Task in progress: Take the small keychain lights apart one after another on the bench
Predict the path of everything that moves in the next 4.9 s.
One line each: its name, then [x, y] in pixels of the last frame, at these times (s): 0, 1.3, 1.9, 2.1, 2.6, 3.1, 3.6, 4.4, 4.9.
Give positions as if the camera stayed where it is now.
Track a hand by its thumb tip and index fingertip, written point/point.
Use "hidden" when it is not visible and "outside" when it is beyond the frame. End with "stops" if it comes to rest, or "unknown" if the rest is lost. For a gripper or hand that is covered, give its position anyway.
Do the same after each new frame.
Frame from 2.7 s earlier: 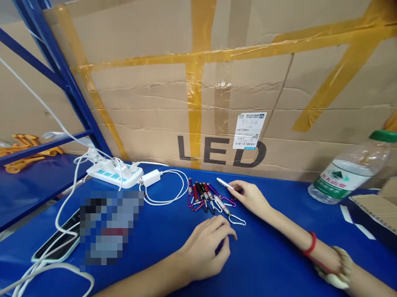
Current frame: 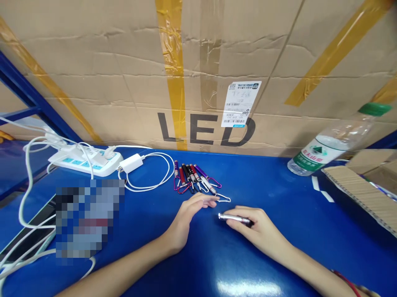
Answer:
left hand: [202, 198]/[219, 201] [204, 201]/[219, 209] [204, 202]/[219, 210] [204, 202]/[218, 211] [205, 203]/[219, 212] [205, 203]/[219, 213] [207, 204]/[221, 215] [206, 204]/[216, 208] [206, 204]/[217, 209]

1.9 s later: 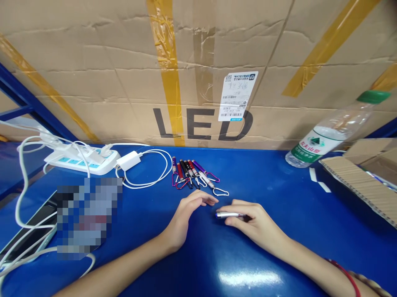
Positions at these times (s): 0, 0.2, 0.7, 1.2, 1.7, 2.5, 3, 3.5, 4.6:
right hand: [222, 219]/[214, 214] [222, 219]/[214, 213] [223, 220]/[215, 215] [223, 220]/[216, 214] [222, 219]/[215, 212] [222, 216]/[214, 211] [224, 217]/[214, 210] [224, 216]/[214, 212] [226, 211]/[214, 209]

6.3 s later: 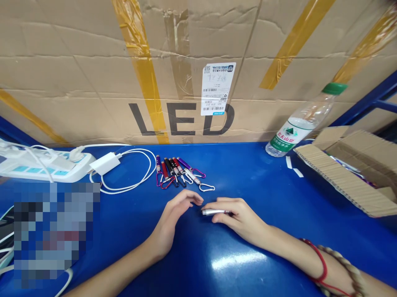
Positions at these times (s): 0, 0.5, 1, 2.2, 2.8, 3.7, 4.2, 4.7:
silver keychain light: [214, 212] [214, 212] [213, 213] [218, 212] [217, 214] [199, 221] [199, 216] [198, 218]
left hand: [190, 198]/[201, 203] [189, 198]/[201, 203] [189, 197]/[201, 203] [208, 212]/[208, 205] [208, 218]/[219, 210] [209, 218]/[216, 218] [209, 215]/[214, 213] [208, 215]/[213, 216]
right hand: [211, 219]/[201, 213] [207, 220]/[200, 213] [207, 221]/[200, 213] [207, 223]/[206, 205] [208, 218]/[211, 180] [206, 221]/[201, 196] [214, 217]/[208, 213] [217, 219]/[214, 221]

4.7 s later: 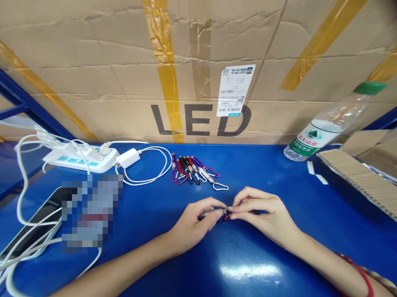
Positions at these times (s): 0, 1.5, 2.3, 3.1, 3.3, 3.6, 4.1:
silver keychain light: [213, 212] [222, 224] [217, 214] [229, 188] [252, 166] [252, 163] [225, 146]
red carabiner with end cap: [225, 216] [230, 226] [227, 218] [246, 191] [267, 170] [268, 173] [316, 205]
left hand: [223, 211]/[227, 213] [220, 224]/[219, 231] [218, 215]/[222, 213] [216, 212]/[209, 187] [213, 208]/[208, 187] [213, 208]/[209, 188] [212, 210]/[211, 192]
right hand: [232, 214]/[229, 217] [229, 221]/[239, 234] [225, 215]/[233, 217] [239, 190]/[232, 184] [260, 169]/[257, 163] [261, 170]/[256, 163] [243, 176]/[240, 166]

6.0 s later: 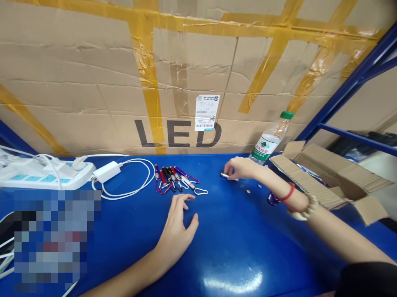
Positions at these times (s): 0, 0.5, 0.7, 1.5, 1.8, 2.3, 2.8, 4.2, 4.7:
silver keychain light: [227, 177] [250, 181] stops
purple keychain light: [181, 172] [181, 172] [181, 172] [200, 173] [193, 200] [194, 206] [202, 206] stops
left hand: [192, 214]/[194, 200] [196, 218]/[199, 204] [196, 218]/[200, 206] [193, 207]/[193, 195] [193, 200]/[190, 192] [199, 204]/[196, 206] [199, 203]/[199, 205] [182, 194]/[188, 196] [183, 195]/[189, 199]
right hand: [229, 177]/[226, 175] [226, 170]/[225, 167] [198, 173]/[198, 171] [202, 177]/[201, 175] [199, 198]/[192, 198] [197, 205]/[201, 216] [197, 207]/[199, 217] [196, 210]/[194, 212] [197, 207]/[193, 210]

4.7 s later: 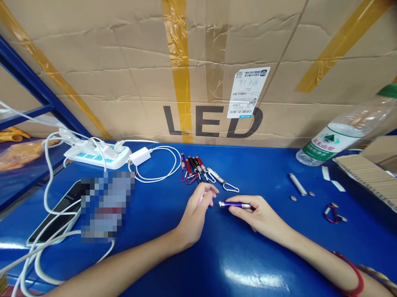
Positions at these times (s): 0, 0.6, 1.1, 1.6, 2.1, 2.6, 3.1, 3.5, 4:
right hand: [226, 206]/[220, 206] [226, 206]/[220, 207] [225, 212]/[224, 213] [225, 210]/[222, 211] [227, 208]/[221, 209] [227, 208]/[220, 208] [226, 209]/[220, 208] [226, 210]/[222, 212] [227, 214]/[222, 214]

